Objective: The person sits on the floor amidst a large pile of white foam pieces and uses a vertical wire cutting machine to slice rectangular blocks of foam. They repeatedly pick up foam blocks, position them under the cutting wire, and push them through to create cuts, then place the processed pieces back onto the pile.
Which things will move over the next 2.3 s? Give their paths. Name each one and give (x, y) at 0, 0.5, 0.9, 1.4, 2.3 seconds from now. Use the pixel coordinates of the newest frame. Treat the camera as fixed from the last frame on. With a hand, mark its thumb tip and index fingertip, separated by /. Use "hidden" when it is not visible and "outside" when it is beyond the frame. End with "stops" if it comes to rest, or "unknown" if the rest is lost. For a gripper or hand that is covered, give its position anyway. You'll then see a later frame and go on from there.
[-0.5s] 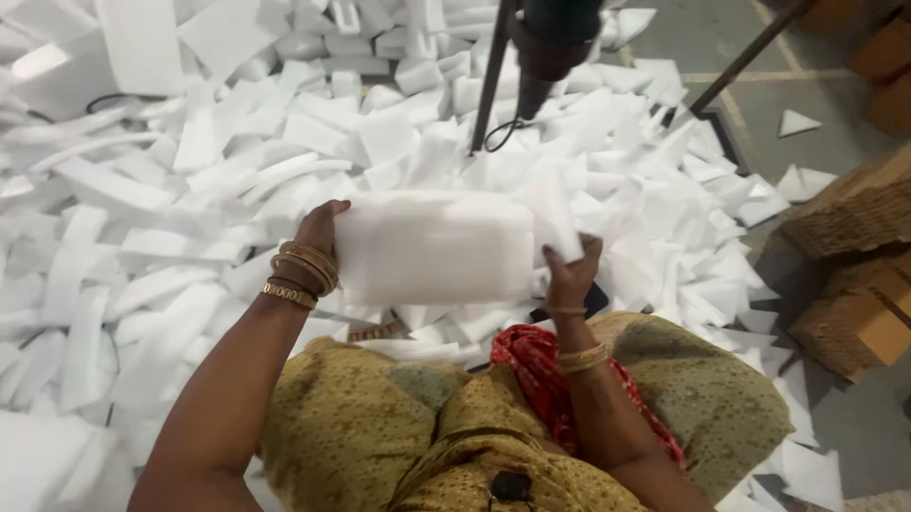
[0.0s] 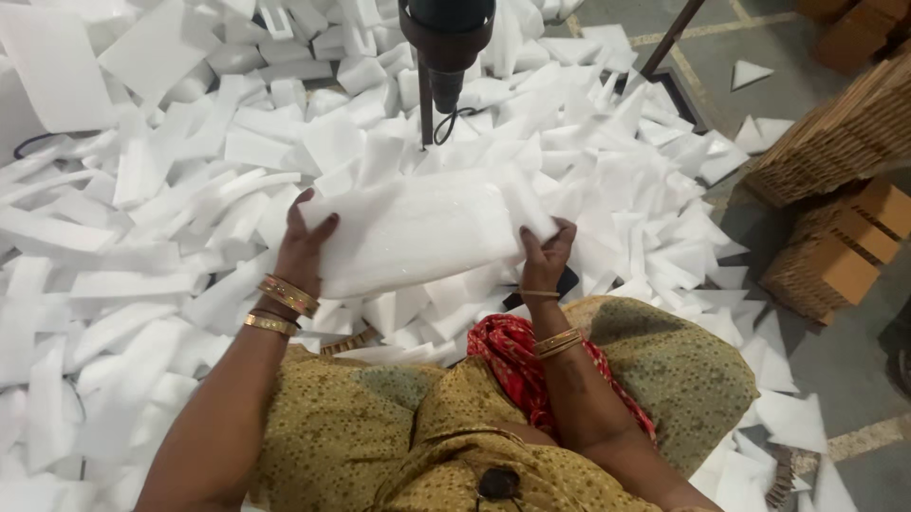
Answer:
large white rectangular foam block: (413, 235) (389, 273) (390, 267) (380, 269) (385, 246)
small white foam strip: (527, 205) (520, 274) (497, 253) (486, 250) (488, 223)
left hand: (334, 218)/(313, 190) (313, 241)/(316, 222) (311, 246)/(309, 226) (300, 250)/(299, 232) (298, 234)/(298, 218)
right hand: (525, 228)/(548, 220) (542, 237)/(522, 224) (501, 218)/(488, 204) (487, 224)/(479, 210) (488, 204)/(483, 182)

